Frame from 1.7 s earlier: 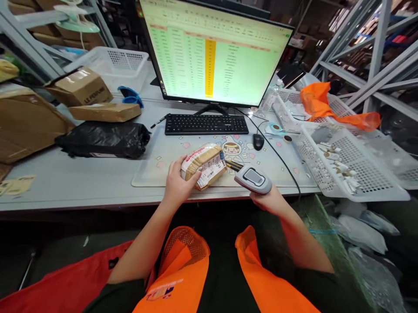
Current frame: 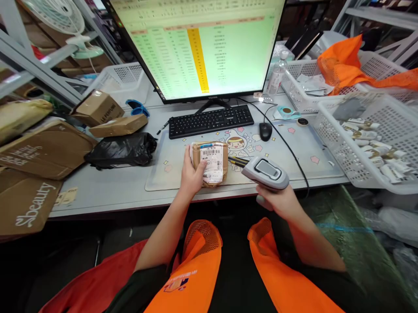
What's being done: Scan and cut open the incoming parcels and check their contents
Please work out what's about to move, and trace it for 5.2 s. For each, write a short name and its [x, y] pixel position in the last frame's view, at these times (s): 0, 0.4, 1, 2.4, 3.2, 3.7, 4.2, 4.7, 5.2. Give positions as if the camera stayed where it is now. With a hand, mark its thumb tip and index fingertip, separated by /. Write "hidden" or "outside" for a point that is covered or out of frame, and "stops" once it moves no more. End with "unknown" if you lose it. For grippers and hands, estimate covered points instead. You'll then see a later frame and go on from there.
small taped cardboard parcel: [210, 163] [168, 176] [171, 176] [191, 171] [186, 178] [180, 181] [184, 174] [185, 175] [190, 175]
gray barcode scanner: [266, 175] [295, 158] [298, 156] stops
yellow and black utility knife: [238, 162] [238, 162] [238, 162] [212, 183] [262, 151] [232, 184] [210, 185] [241, 158] [203, 174]
left hand: [203, 160]/[186, 144] [169, 177]/[165, 161] [179, 193]/[173, 173] [205, 184]/[193, 166] [181, 190]/[183, 177] [176, 190]/[179, 176] [202, 190]/[187, 178] [201, 193]/[187, 179] [213, 190]/[198, 182]
right hand: [256, 184]/[259, 171] [293, 153]/[301, 155] [226, 123]/[231, 120] [218, 189]/[208, 181] [258, 158]/[258, 146] [234, 189]/[229, 177] [214, 194]/[205, 184] [241, 159]/[239, 149] [214, 177]/[203, 166]

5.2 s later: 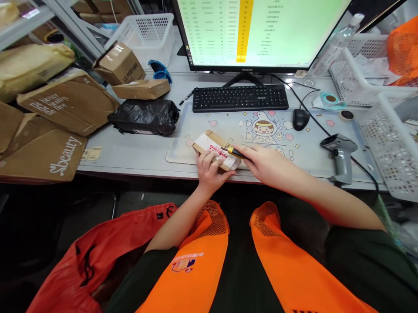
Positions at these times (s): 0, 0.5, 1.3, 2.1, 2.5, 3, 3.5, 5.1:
small taped cardboard parcel: [216, 152] [216, 150] [222, 152] [224, 150] [227, 152] [227, 150] [221, 155] [224, 159]
yellow and black utility knife: [238, 153] [237, 154] [236, 156] [272, 150] [284, 148] [289, 152] stops
left hand: [237, 171]/[223, 161] [237, 169]/[224, 163] [244, 171]/[231, 165] [245, 170]/[232, 165] [229, 171]/[227, 166] [222, 162]/[222, 162] unknown
right hand: [244, 158]/[233, 145] [262, 172]/[254, 169] [244, 161]/[237, 151] unknown

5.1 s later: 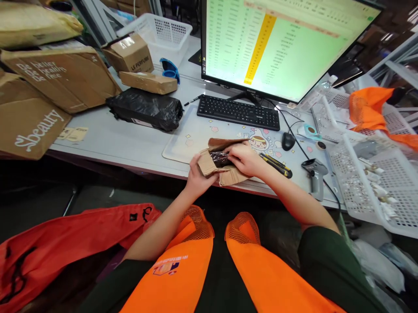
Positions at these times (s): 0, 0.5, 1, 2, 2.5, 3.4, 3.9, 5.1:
small taped cardboard parcel: [223, 163] [242, 134] [243, 128] [245, 116] [241, 106] [228, 96] stops
dark red hair claw in clear plastic bag: [220, 159] [250, 141] [276, 125] [282, 132] [290, 134] [282, 135] [279, 136] [273, 139]
left hand: [218, 173]/[198, 154] [233, 127]/[227, 113] unknown

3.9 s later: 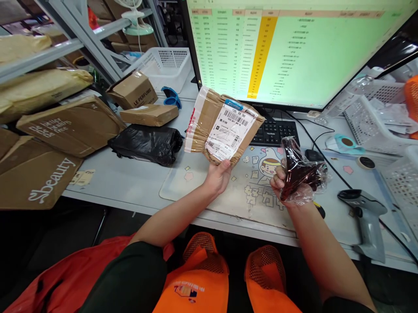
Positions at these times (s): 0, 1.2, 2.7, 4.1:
small taped cardboard parcel: [222, 129] [226, 130] hidden [262, 162]
dark red hair claw in clear plastic bag: [301, 173] [292, 177] [281, 163] [260, 172]
right hand: [305, 167]/[287, 169] [299, 173]/[280, 172] [300, 164]/[303, 170] [273, 170]/[277, 160]

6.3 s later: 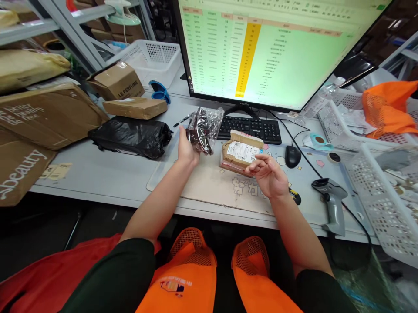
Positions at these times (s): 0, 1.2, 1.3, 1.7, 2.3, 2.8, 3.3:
small taped cardboard parcel: [240, 153] [242, 154] [243, 156] [231, 187] [239, 189] [200, 200] [219, 183]
dark red hair claw in clear plastic bag: [202, 130] [188, 120] [184, 119] [153, 128] [162, 172] [197, 171] [146, 144]
left hand: [178, 122]/[196, 127] [173, 121]/[185, 133] [170, 120]/[183, 132] [139, 143]/[160, 150] [147, 188]/[163, 190] [174, 192]/[173, 178] [132, 163]/[137, 162]
right hand: [268, 159]/[256, 157] [251, 157]/[265, 140] [252, 159]/[267, 138] [247, 202]/[239, 203] [249, 207]/[236, 201] [217, 213]/[202, 210] [228, 179]/[229, 172]

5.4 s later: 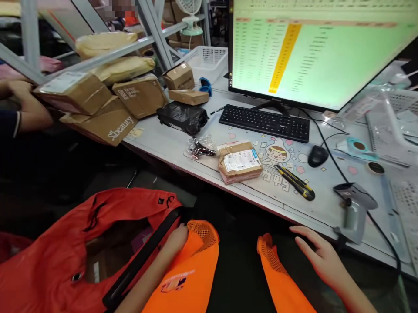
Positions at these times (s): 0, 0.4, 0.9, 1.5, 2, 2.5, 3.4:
small taped cardboard parcel: [240, 163] [240, 163] [240, 163] [239, 161] [239, 151] [246, 129] [254, 159]
dark red hair claw in clear plastic bag: [201, 149] [204, 149] [229, 183] [255, 199] [278, 200] [314, 182] [294, 130]
left hand: [197, 229]/[195, 230] [203, 153]/[193, 146] [222, 191]/[212, 178] [225, 154]/[221, 148] [222, 157]/[215, 152] [225, 139]/[214, 137] [246, 143]/[245, 139]
right hand: [297, 238]/[290, 231] [273, 231]/[268, 227] [216, 192]/[214, 182] [249, 201]/[247, 197] [272, 204]/[266, 199] [301, 185]/[296, 179] [300, 132]/[286, 131]

